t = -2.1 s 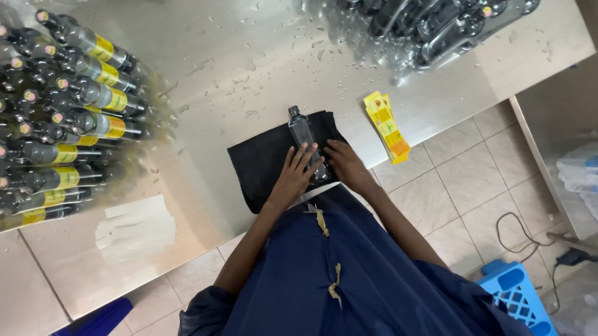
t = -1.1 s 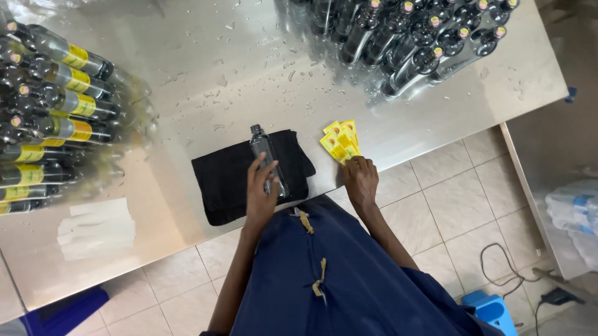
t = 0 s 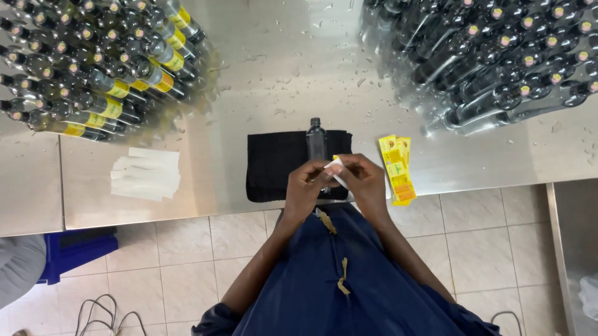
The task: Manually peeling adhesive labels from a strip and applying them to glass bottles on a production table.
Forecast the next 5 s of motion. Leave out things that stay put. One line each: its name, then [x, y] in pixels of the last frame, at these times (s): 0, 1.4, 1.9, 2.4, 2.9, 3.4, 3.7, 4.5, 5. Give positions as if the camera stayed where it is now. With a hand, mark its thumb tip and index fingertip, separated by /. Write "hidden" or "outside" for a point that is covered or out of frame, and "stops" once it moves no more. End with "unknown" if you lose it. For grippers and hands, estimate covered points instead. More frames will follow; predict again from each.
clear glass bottle: [318, 151] [318, 151] [318, 151] [318, 151] [318, 151] [318, 151] [318, 151] [294, 155] [309, 160]
yellow adhesive label: [336, 171] [309, 158] [311, 160] [296, 163] [294, 156] [305, 158] [290, 159] [245, 162] [275, 161]
white backing paper strip: [334, 169] [306, 154] [313, 163] [279, 175] [209, 174] [184, 172] stops
left hand: [335, 168]/[338, 163] [282, 146]/[281, 132] [294, 155]/[285, 136] [277, 179]/[276, 163] [173, 182]/[179, 178] [279, 177]/[273, 161] [284, 172]/[277, 160] [228, 167]/[234, 166] [260, 164]/[263, 167]
right hand: [335, 167]/[338, 157] [344, 176]/[347, 180] [337, 151]/[335, 150] [276, 178]/[271, 173] [326, 156]/[324, 152] [317, 162]/[318, 156] [283, 189]/[285, 173] [287, 171]/[307, 152] [308, 177]/[322, 161]

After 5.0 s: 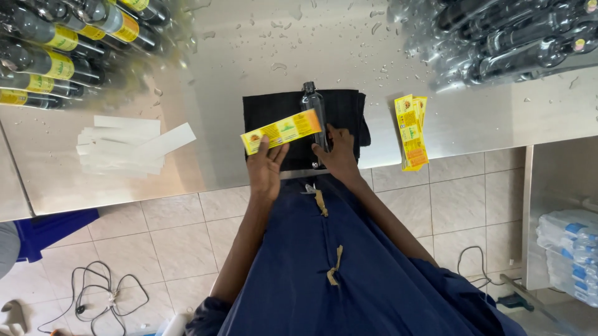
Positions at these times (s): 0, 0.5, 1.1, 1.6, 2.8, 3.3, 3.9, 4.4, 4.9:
clear glass bottle: [315, 125] [316, 126] [316, 126] [316, 126] [316, 126] [333, 126] [325, 128] [302, 142] [259, 161]
yellow adhesive label: [281, 132] [312, 127] [314, 125] [315, 126] [315, 128] [329, 140] [329, 149] [301, 167] [250, 168]
left hand: [264, 137]/[266, 138] [302, 130]/[296, 132] [309, 124]/[304, 130] [309, 126]/[304, 132] [312, 126]/[307, 132] [324, 128]/[317, 122] [306, 134]/[307, 119] [292, 135]/[299, 107] [261, 131]/[233, 123]
right hand: [314, 145]/[328, 126] [332, 124]/[333, 125] [338, 122]/[338, 125] [339, 121]/[339, 125] [333, 123]/[335, 128] [320, 169]/[318, 135] [306, 164]/[320, 136] [305, 180]/[312, 151] [289, 176]/[287, 147]

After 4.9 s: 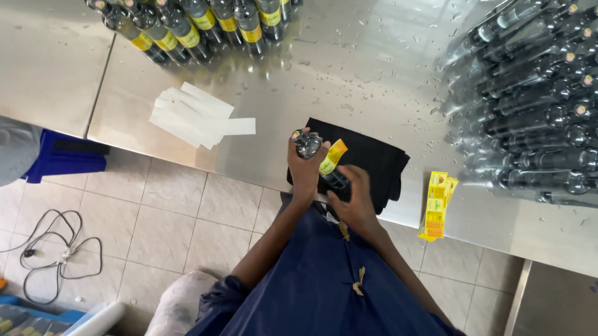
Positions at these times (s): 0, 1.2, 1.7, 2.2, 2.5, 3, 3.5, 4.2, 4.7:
clear glass bottle: [323, 164] [208, 41] [207, 52] [209, 44] [210, 39] [212, 29] stops
clear glass bottle: hidden hidden hidden hidden hidden [528, 114] [373, 158] [356, 164] [357, 159]
yellow adhesive label: [330, 161] hidden [214, 57] [215, 50] [216, 45] [218, 37] stops
yellow adhesive label: hidden hidden hidden hidden hidden hidden [441, 198] [441, 198] [438, 185]
left hand: [328, 144]/[306, 129] [224, 36]/[185, 28] [227, 58]/[194, 56] [213, 66]/[221, 69] [272, 121]/[264, 104] [329, 166]/[325, 152] [329, 180]/[329, 158] [320, 188]/[322, 165] [335, 175]/[336, 167]
right hand: [329, 192]/[341, 166] [319, 214]/[314, 195] [338, 230]/[345, 211] [402, 212]/[422, 198] [529, 119]/[583, 115] [507, 113]/[548, 110] [377, 145]/[390, 136] [365, 160]/[382, 147] [426, 200]/[428, 197]

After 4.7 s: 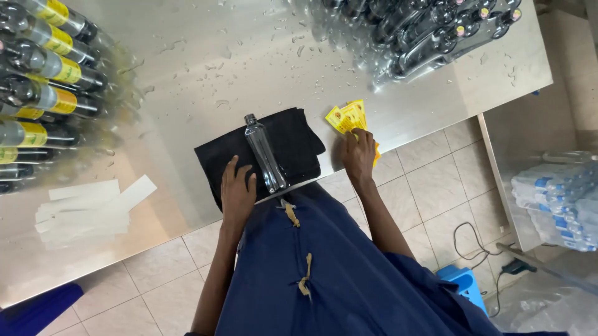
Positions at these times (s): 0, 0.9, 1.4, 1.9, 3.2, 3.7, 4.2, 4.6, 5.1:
yellow adhesive label: [342, 123] [267, 160] [289, 169] [266, 181] [220, 172] [199, 184] [260, 130] [219, 160] [194, 153]
white backing paper strip: hidden [272, 157] [279, 167] [270, 185] [228, 187] [208, 176] [100, 195] stops
left hand: [254, 177]/[250, 168] [265, 158]/[258, 150] [265, 166]/[261, 153] [257, 163]/[231, 138] [226, 194]/[220, 173] [187, 185]/[193, 180] [77, 217]/[58, 223] [239, 182]/[224, 155] [193, 179]/[176, 164]
right hand: [347, 138]/[347, 134] [264, 167]/[265, 147] [291, 149]/[290, 149] [282, 163]/[280, 152] [223, 190]/[217, 186] [226, 174]/[224, 172] [297, 130]/[294, 126] [260, 156]/[259, 150] [269, 192]/[260, 185]

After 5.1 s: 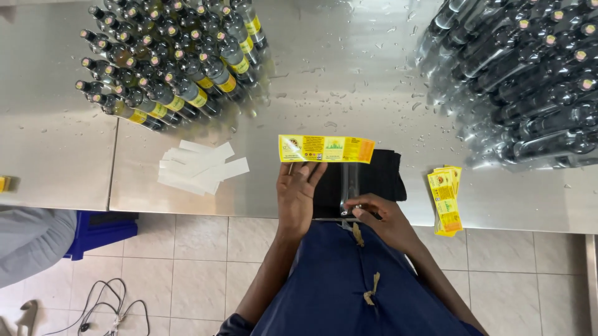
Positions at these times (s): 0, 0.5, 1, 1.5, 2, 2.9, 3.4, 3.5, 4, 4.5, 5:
yellow adhesive label: [327, 148] [347, 155] [349, 189] [357, 178] [359, 177] [357, 177] stops
left hand: [306, 170]/[297, 154] [322, 167]/[316, 155] [335, 185]/[330, 186] [346, 174]/[339, 180] [347, 173]/[340, 180] [341, 177]/[336, 179] [340, 179]/[334, 180] [340, 179]/[334, 180] [340, 179]/[334, 180] [341, 177]/[335, 180] [344, 177]/[338, 182]
right hand: [353, 210]/[346, 201] [368, 206]/[363, 192] [363, 185]/[364, 187] [371, 175]/[372, 177] [374, 174]/[374, 177] [372, 174]/[372, 175] [371, 176]/[371, 176] [370, 176]/[371, 177] [370, 176]/[372, 177] [370, 176]/[372, 177] [365, 176]/[367, 178]

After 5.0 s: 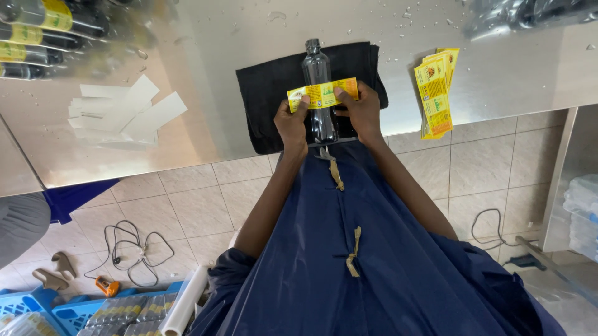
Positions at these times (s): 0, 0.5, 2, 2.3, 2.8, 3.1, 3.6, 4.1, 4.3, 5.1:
clear glass bottle: [319, 91] [320, 79] [360, 64] [363, 70] [339, 75] [329, 76] [305, 89] [304, 107] [295, 115] [257, 102]
yellow adhesive label: [322, 95] [320, 88] [358, 89] [359, 98] [349, 94] [348, 90] [323, 86] [325, 114] [319, 128] [276, 111]
left hand: [309, 95]/[303, 101] [305, 89]/[299, 88] [325, 126]/[331, 77] [333, 137]/[333, 83] [332, 110]/[324, 64] [337, 98]/[324, 54] [299, 59]/[273, 38] [321, 100]/[279, 60] [317, 116]/[280, 71] [290, 131]/[265, 97]
right hand: [334, 87]/[339, 87] [334, 121]/[334, 90] [342, 137]/[336, 105] [338, 147]/[331, 112] [333, 143]/[342, 104] [327, 145]/[341, 103] [324, 138]/[349, 87] [308, 130]/[327, 94] [299, 139]/[315, 96] [278, 133]/[284, 94]

